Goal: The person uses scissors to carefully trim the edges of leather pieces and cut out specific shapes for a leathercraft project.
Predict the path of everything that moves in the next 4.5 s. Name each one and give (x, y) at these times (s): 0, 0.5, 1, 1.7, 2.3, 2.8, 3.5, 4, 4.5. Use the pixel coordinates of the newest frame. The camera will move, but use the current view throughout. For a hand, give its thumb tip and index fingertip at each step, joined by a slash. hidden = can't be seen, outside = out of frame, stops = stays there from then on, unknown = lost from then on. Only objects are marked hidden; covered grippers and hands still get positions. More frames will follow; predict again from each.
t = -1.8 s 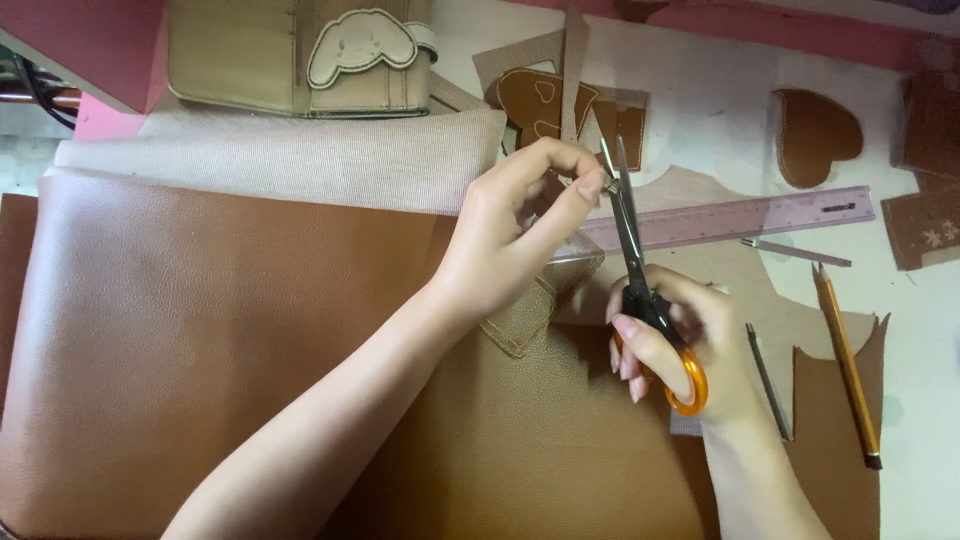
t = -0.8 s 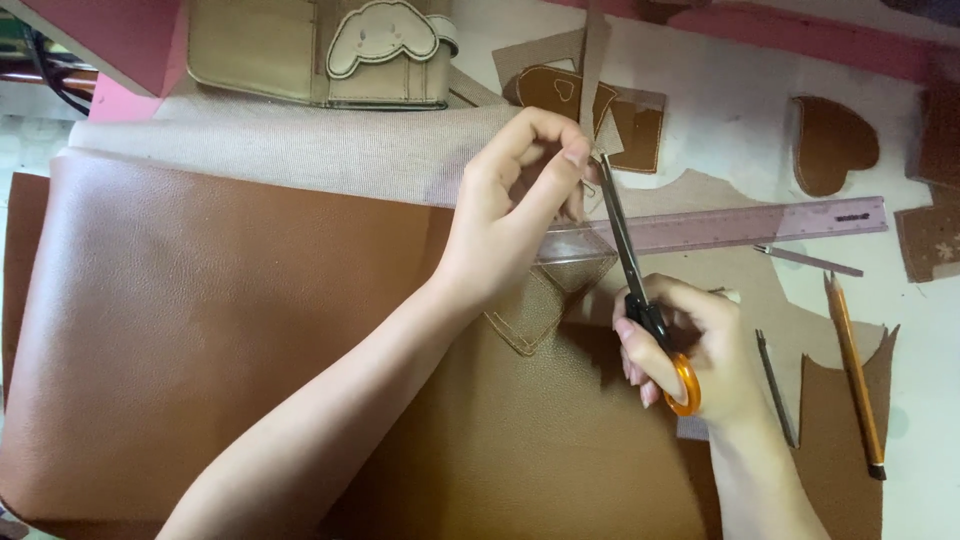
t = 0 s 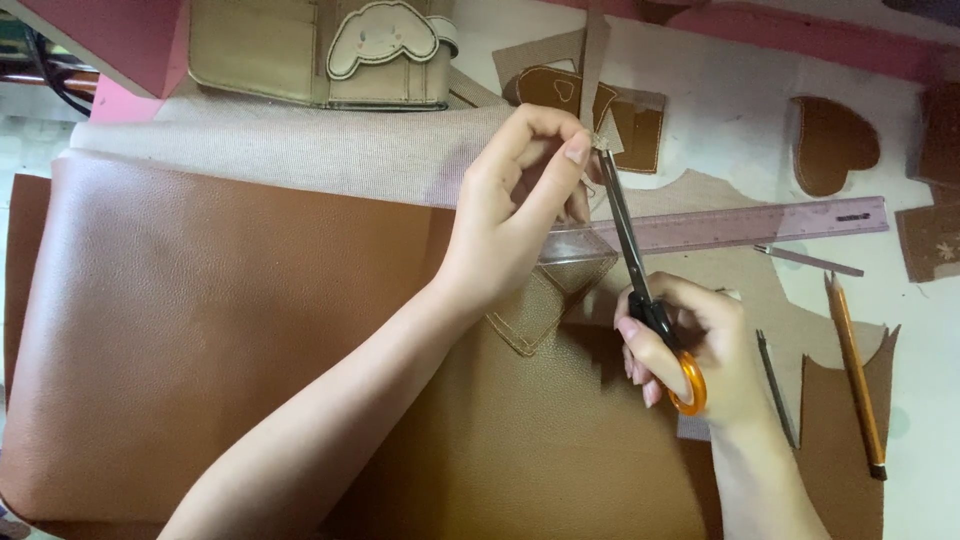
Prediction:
orange and black handled scissors: (641, 294) (714, 258) (796, 263) (806, 262) (799, 249) (798, 257) (822, 245) (817, 251) (799, 264)
tiny leather piece: (598, 143) (598, 174) (651, 258) (658, 255) (664, 258) (662, 262) (682, 256) stops
left hand: (580, 145)/(585, 156) (586, 163)/(600, 164) (647, 249)/(638, 263) (654, 248)/(645, 256) (660, 251)/(655, 256) (659, 253)/(647, 263) (666, 267)/(702, 240) (668, 265)/(682, 251) (670, 264)/(677, 254)
right hand: (619, 322)/(620, 332) (650, 291)/(661, 285) (663, 276)/(728, 258) (674, 275)/(747, 260) (666, 276)/(722, 257) (669, 282)/(743, 261) (684, 271)/(744, 246) (678, 273)/(737, 248) (671, 276)/(735, 255)

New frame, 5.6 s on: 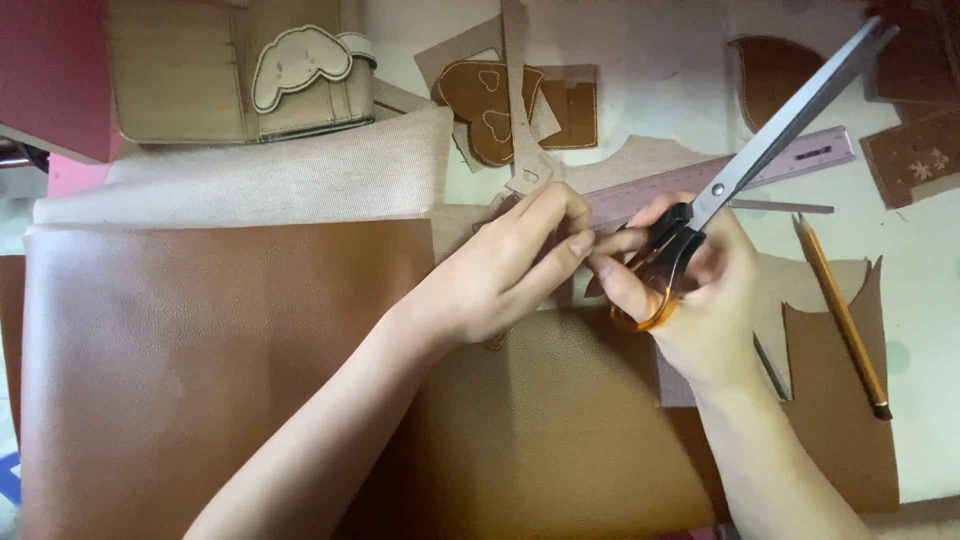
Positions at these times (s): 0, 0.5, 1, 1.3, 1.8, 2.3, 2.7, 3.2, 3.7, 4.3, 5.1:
orange and black handled scissors: (703, 210) (599, 237) (546, 266) (552, 268) stops
tiny leather piece: hidden (521, 162) (479, 138) (475, 140) (489, 150) (483, 149) stops
left hand: (583, 238)/(568, 245) (506, 155)/(516, 167) (460, 139)/(476, 151) (458, 140)/(472, 156) (473, 150)/(479, 165) (467, 147)/(478, 167) (455, 142)/(466, 163) (464, 151)/(463, 164) (465, 142)/(475, 157) stops
right hand: (600, 267)/(647, 223) (591, 301)/(572, 275) (566, 320)/(561, 310) (567, 320)/(565, 310) (572, 308)/(570, 308) stops

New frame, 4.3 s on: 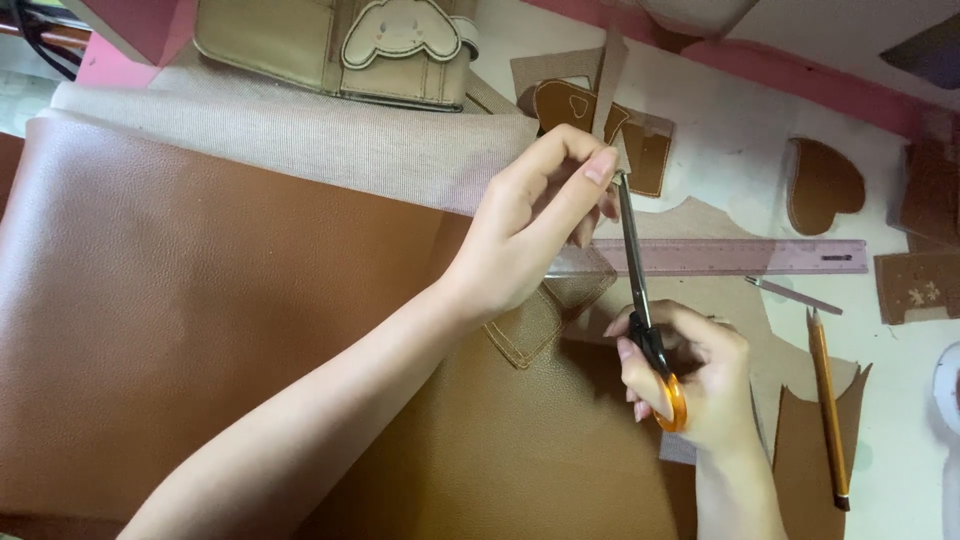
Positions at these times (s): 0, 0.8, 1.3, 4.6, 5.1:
orange and black handled scissors: (641, 306) (638, 307) (637, 306) (607, 376) (607, 376)
tiny leather piece: (619, 171) (615, 174) (614, 176) (584, 118) (581, 127)
left hand: (605, 165)/(606, 187) (604, 164)/(602, 189) (603, 166)/(599, 186) (565, 114)/(573, 134) (558, 107)/(571, 132)

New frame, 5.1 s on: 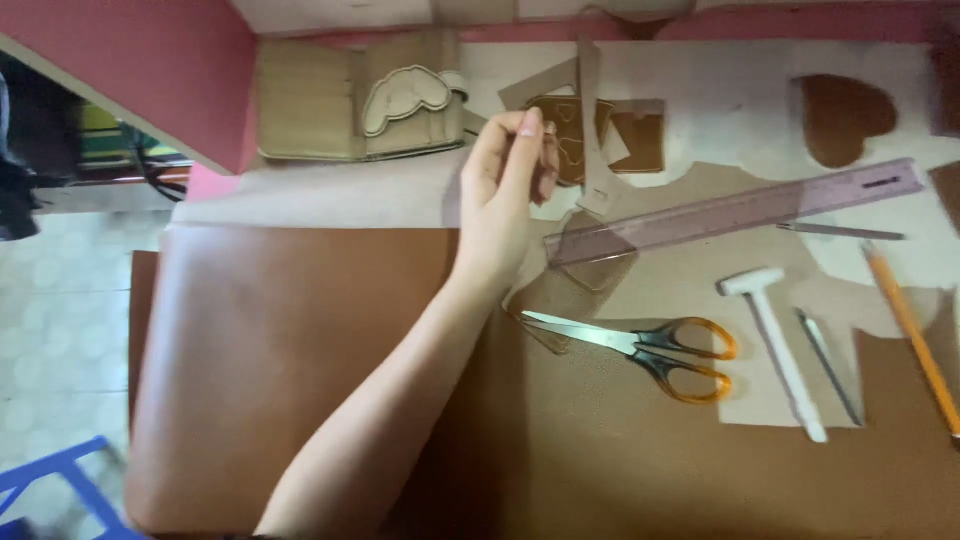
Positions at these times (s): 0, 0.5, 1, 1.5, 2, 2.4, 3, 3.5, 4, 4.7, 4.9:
orange and black handled scissors: (633, 343) (633, 343) (633, 343) (627, 343) (680, 202) (604, 158) (593, 183) (579, 188) (572, 193) (577, 183) (580, 180)
tiny leather piece: (549, 129) (546, 128) (547, 127) (552, 130) (553, 115) (542, 109) (514, 109) (530, 105) (526, 109) (544, 123) (552, 122)
left hand: (524, 119)/(543, 136) (526, 117)/(537, 140) (531, 121)/(539, 146) (537, 122)/(546, 143) (537, 126)/(551, 129) (524, 117)/(542, 114) (497, 123)/(512, 129) (513, 123)/(527, 121) (512, 126)/(520, 130) (533, 133)/(543, 143) (539, 138)/(549, 146)

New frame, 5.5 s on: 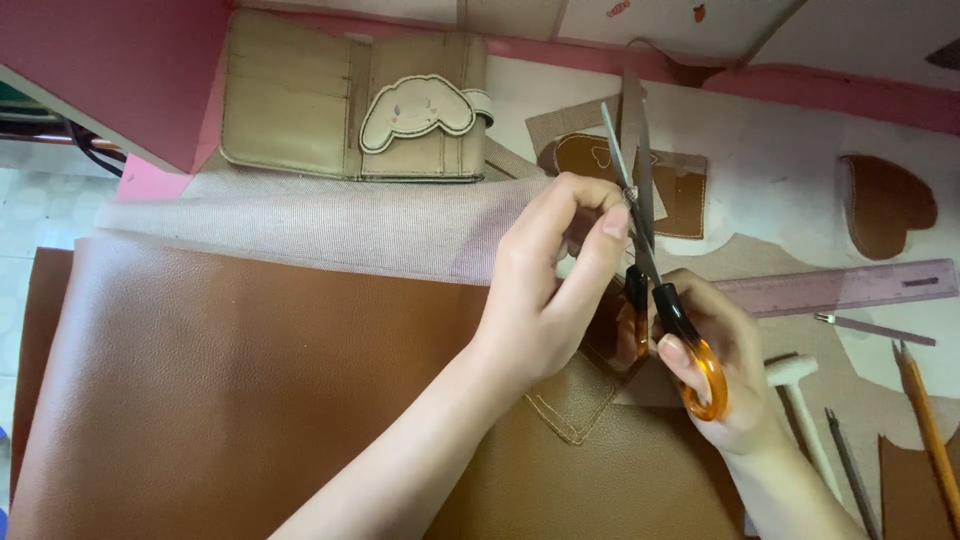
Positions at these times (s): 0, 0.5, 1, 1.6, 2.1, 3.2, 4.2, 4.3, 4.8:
tiny leather piece: (630, 197) (634, 206) (631, 210) (630, 216) (629, 220) (641, 221) (647, 224) (644, 222) (640, 216)
left hand: (614, 216)/(617, 230) (618, 219)/(620, 242) (613, 220)/(620, 241) (616, 223)/(622, 248) (615, 224)/(621, 248) (628, 212)/(635, 234) (632, 215)/(627, 236) (630, 215)/(628, 228) (626, 209)/(634, 219)
right hand: (659, 341)/(645, 333) (660, 342)/(646, 324) (663, 343)/(644, 316) (661, 346)/(648, 307) (656, 343)/(646, 316) (695, 347)/(659, 324) (703, 350)/(661, 327) (701, 351)/(662, 329) (704, 343)/(655, 332)

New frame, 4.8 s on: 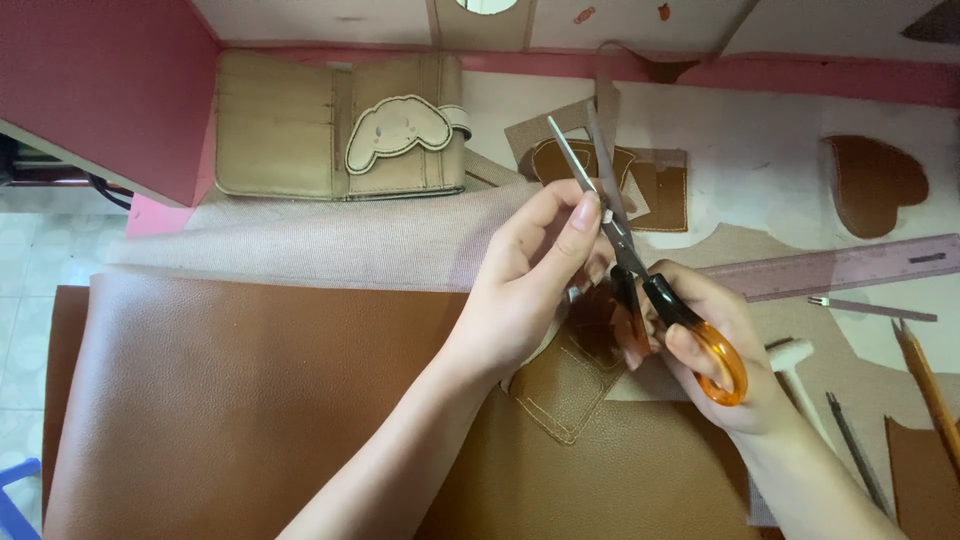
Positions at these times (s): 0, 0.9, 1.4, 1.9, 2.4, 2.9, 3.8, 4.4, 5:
tiny leather piece: (606, 216) (552, 170) (523, 150) (511, 149) (524, 166) (525, 164) (532, 162) stops
left hand: (590, 211)/(602, 219) (539, 185)/(554, 181) (507, 168)/(523, 159) (496, 159)/(509, 162) (508, 174)/(525, 192) (507, 176)/(527, 192) (515, 178)/(528, 187) stops
right hand: (673, 335)/(635, 327) (656, 342)/(630, 327) (660, 350)/(639, 336) (670, 345)/(663, 327) (663, 344)/(679, 333) (661, 345)/(687, 337) (664, 344)/(683, 331) (660, 341)/(687, 336) (658, 344)/(690, 341)

